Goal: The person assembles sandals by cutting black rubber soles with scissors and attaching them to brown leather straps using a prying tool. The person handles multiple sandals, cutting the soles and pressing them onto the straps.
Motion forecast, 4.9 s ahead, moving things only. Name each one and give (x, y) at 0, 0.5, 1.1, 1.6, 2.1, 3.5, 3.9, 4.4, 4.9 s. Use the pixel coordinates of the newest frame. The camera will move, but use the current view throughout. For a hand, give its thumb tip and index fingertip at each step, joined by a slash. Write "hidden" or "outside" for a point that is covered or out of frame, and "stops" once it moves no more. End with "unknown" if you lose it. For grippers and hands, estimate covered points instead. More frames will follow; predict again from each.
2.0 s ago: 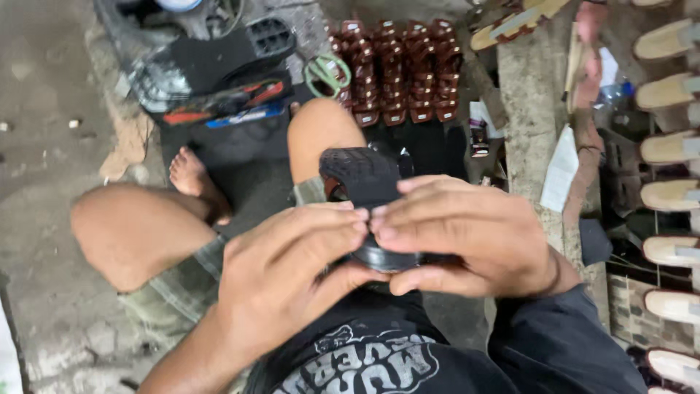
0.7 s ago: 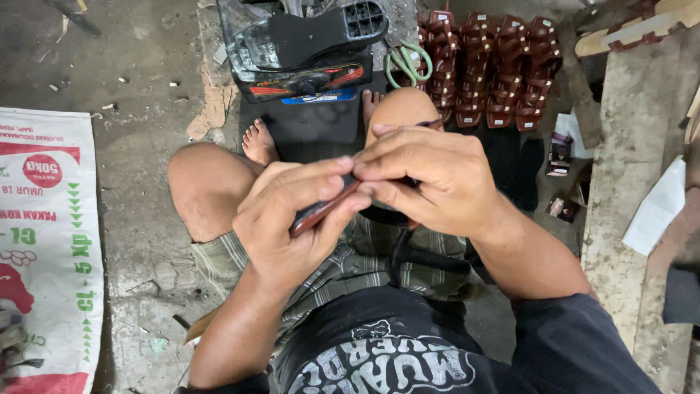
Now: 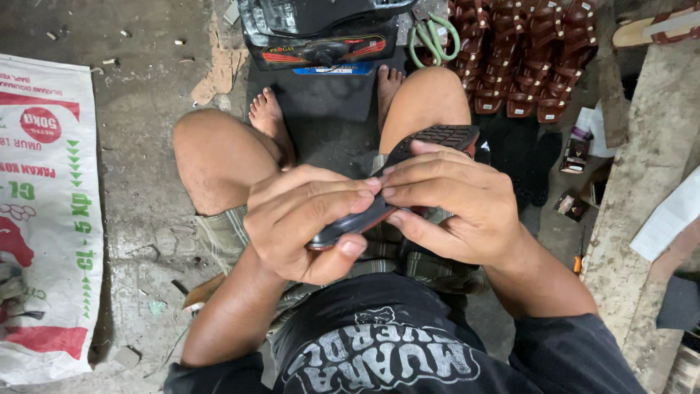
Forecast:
brown strap sandal with black sole: (388, 188) (398, 96) (353, 199) (351, 199) (325, 220) (326, 214) (325, 215) (331, 216) (326, 221)
black-handled prying tool: hidden hidden hidden hidden hidden (407, 255) (402, 241) (399, 228) (399, 227)
left hand: (359, 222)/(355, 190) (356, 202)/(348, 172) (324, 187)/(340, 152) (326, 174)/(336, 148) (344, 237)/(290, 147) (344, 276)/(304, 170) (346, 263)/(306, 164) (346, 243)/(309, 150) (343, 247)/(302, 155)
right hand: (395, 215)/(401, 194) (389, 183)/(377, 153) (381, 231)/(373, 215) (383, 227)/(372, 207) (432, 260)/(407, 224) (382, 275)/(380, 267) (373, 266)/(373, 258) (370, 251)/(368, 245) (370, 245)/(368, 238)

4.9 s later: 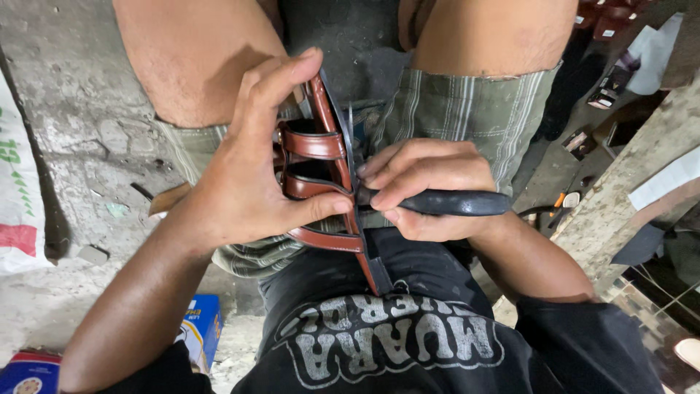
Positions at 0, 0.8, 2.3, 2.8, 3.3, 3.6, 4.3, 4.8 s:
brown strap sandal with black sole: (331, 177) (344, 191) (377, 183) (381, 185) (379, 195) (382, 198) (425, 198) (396, 219)
black-handled prying tool: (440, 202) (469, 207) (513, 215) (524, 231) (549, 241) (568, 240) (576, 255) (529, 254)
left hand: (350, 210)/(305, 66) (361, 205)/(327, 74) (398, 230)/(401, 154) (406, 221)/(409, 152) (407, 224)/(413, 174) (412, 225)/(419, 187) (443, 257)/(480, 104) (410, 282)/(455, 190)
right hand: (386, 211)/(385, 201) (405, 212)/(410, 207) (442, 230)/(444, 218) (449, 229)/(453, 223) (465, 242)/(464, 231) (472, 247)/(473, 233) (494, 257)/(499, 246) (461, 275)/(466, 265)

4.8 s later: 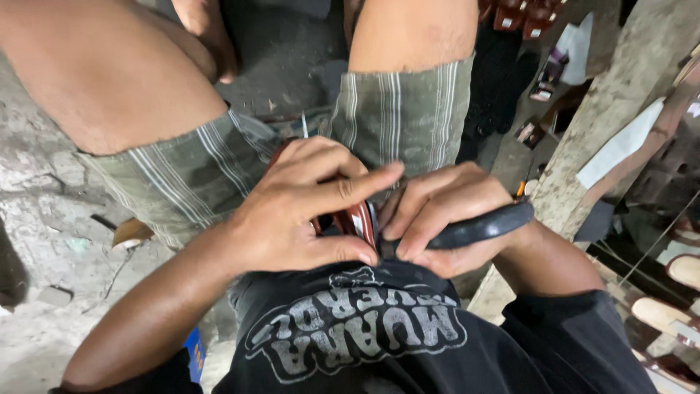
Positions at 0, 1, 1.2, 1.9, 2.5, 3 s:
brown strap sandal with black sole: (345, 213) (312, 202) (313, 196) (318, 172) stops
black-handled prying tool: (465, 231) (436, 234) (444, 225) (424, 238) (424, 240) (430, 253)
left hand: (365, 272)/(393, 179) (359, 273)/(356, 246) (365, 259)/(355, 227) (331, 242)/(303, 123) (343, 257)/(313, 132) (343, 285)/(327, 171)
right hand: (410, 258)/(412, 249) (393, 268)/(390, 259) (399, 260)/(387, 239) (382, 259)/(379, 238) (377, 259)/(379, 246) (392, 275)/(393, 262)

